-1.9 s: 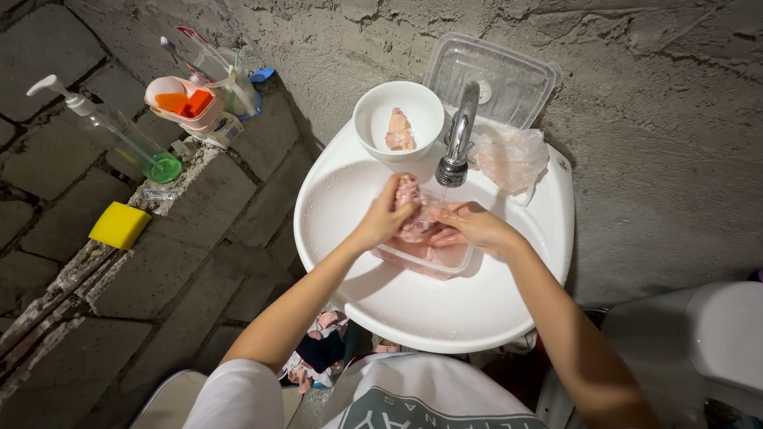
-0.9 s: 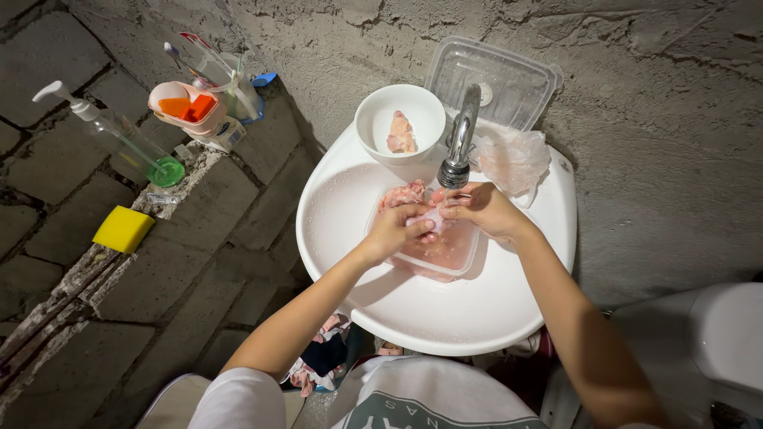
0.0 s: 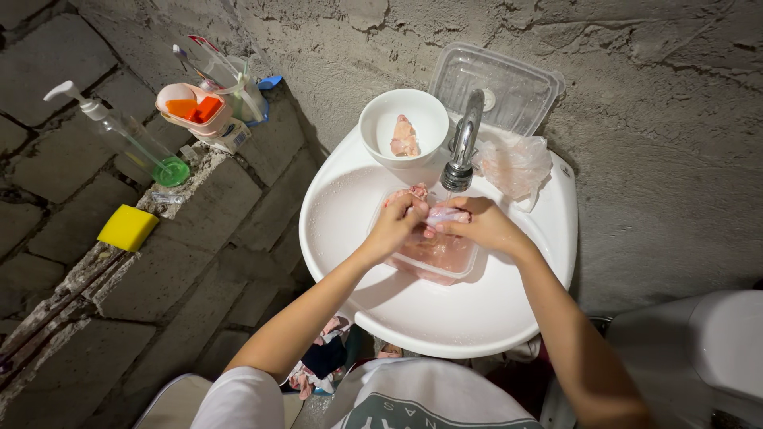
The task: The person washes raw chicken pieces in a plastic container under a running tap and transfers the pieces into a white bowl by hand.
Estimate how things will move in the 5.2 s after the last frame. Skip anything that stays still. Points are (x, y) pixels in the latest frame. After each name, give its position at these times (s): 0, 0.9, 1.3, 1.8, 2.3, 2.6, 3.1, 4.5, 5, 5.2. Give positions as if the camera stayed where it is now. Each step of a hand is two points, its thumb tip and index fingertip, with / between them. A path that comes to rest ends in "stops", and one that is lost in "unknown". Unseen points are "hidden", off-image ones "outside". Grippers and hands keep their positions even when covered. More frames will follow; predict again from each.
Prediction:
raw chicken piece with purplish skin: (445, 217) (415, 131) (419, 141) stops
pale pink raw chicken piece: hidden hidden hidden hidden hidden (441, 245) (446, 231) (438, 216) (426, 218) (423, 222)
clump of raw chicken pieces: (415, 197) (415, 197) (415, 197) (426, 213) (419, 221) stops
left hand: (423, 206)/(424, 211) (406, 130)/(404, 122) (399, 162)/(402, 142) (408, 257)/(422, 227) (405, 251)/(420, 227) (405, 234)/(410, 223) (422, 228)/(428, 216) (419, 205)/(432, 202) (418, 226)/(415, 204) (412, 218)/(416, 202)
right hand: (440, 228)/(436, 212) (467, 228)/(460, 223) (435, 262)/(436, 222) (436, 247)/(427, 216) (437, 263)/(442, 251) (451, 259)/(455, 248) (461, 235)/(454, 229) (456, 212)/(449, 204) (455, 225)/(443, 202) (444, 220)/(440, 212)

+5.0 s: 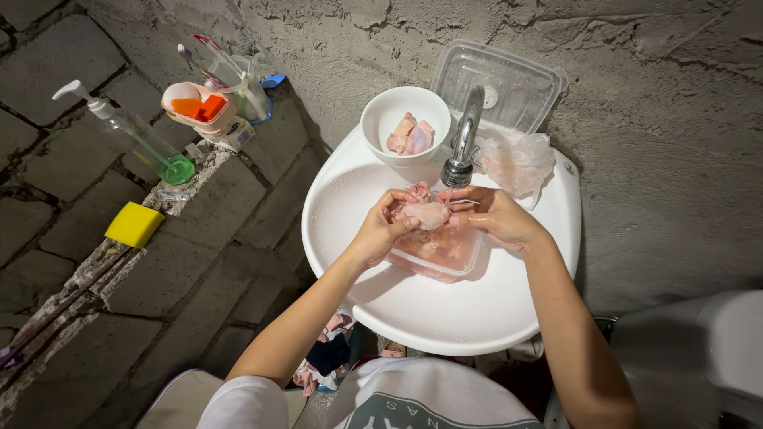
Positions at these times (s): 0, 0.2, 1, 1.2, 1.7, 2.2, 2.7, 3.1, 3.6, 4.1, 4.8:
pale pink raw chicken piece: (427, 214) (424, 218) (430, 203) (432, 204) (435, 217) (400, 129) (393, 137) stops
pink raw chicken drumette: hidden hidden hidden hidden hidden hidden (437, 241) (446, 213) (429, 219) (443, 221) (430, 205)
left hand: (419, 223)/(415, 201) (412, 214)/(417, 199) (419, 195)/(427, 184) (426, 212)/(427, 183) (414, 235)/(426, 225) (394, 132)/(383, 127) (407, 168)/(410, 147) (439, 227)/(443, 209) (429, 226)/(427, 218) (428, 223)/(442, 197) (435, 213)/(434, 206)
right hand: (455, 222)/(443, 198) (445, 217)/(440, 209) (440, 215)/(436, 202) (450, 219)/(448, 201) (461, 214)/(454, 201) (445, 247)/(444, 243) (443, 230)/(440, 229) (460, 198)/(458, 194) (437, 216)/(433, 202) (459, 209)/(448, 205) (441, 208)/(441, 208)

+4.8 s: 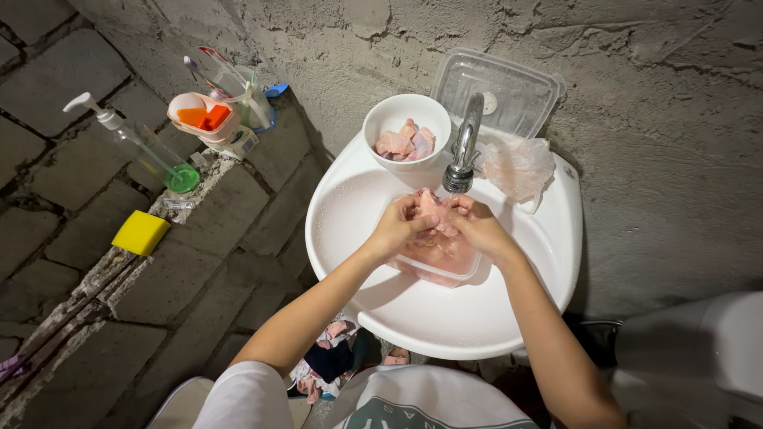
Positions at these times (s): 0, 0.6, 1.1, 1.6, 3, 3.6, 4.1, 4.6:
pink raw chicken drumette: (432, 210) (430, 196) (402, 126) (397, 137) stops
clump of raw chicken pieces: (420, 236) (420, 236) (420, 236) (424, 227) (453, 219) (434, 225) (440, 224) (428, 227)
left hand: (436, 218)/(435, 211) (428, 200)/(426, 186) (405, 114)/(398, 93) (414, 240)/(424, 195) (441, 243)/(445, 214) (424, 231)/(430, 214) (426, 251)/(429, 229) (421, 238)/(426, 226)
right hand: (443, 213)/(442, 213) (446, 226)/(441, 227) (452, 245)/(446, 231) (459, 267)/(457, 257) (466, 196)/(471, 199) (464, 208)/(467, 203) (470, 212)/(469, 207) (426, 247)/(425, 231)

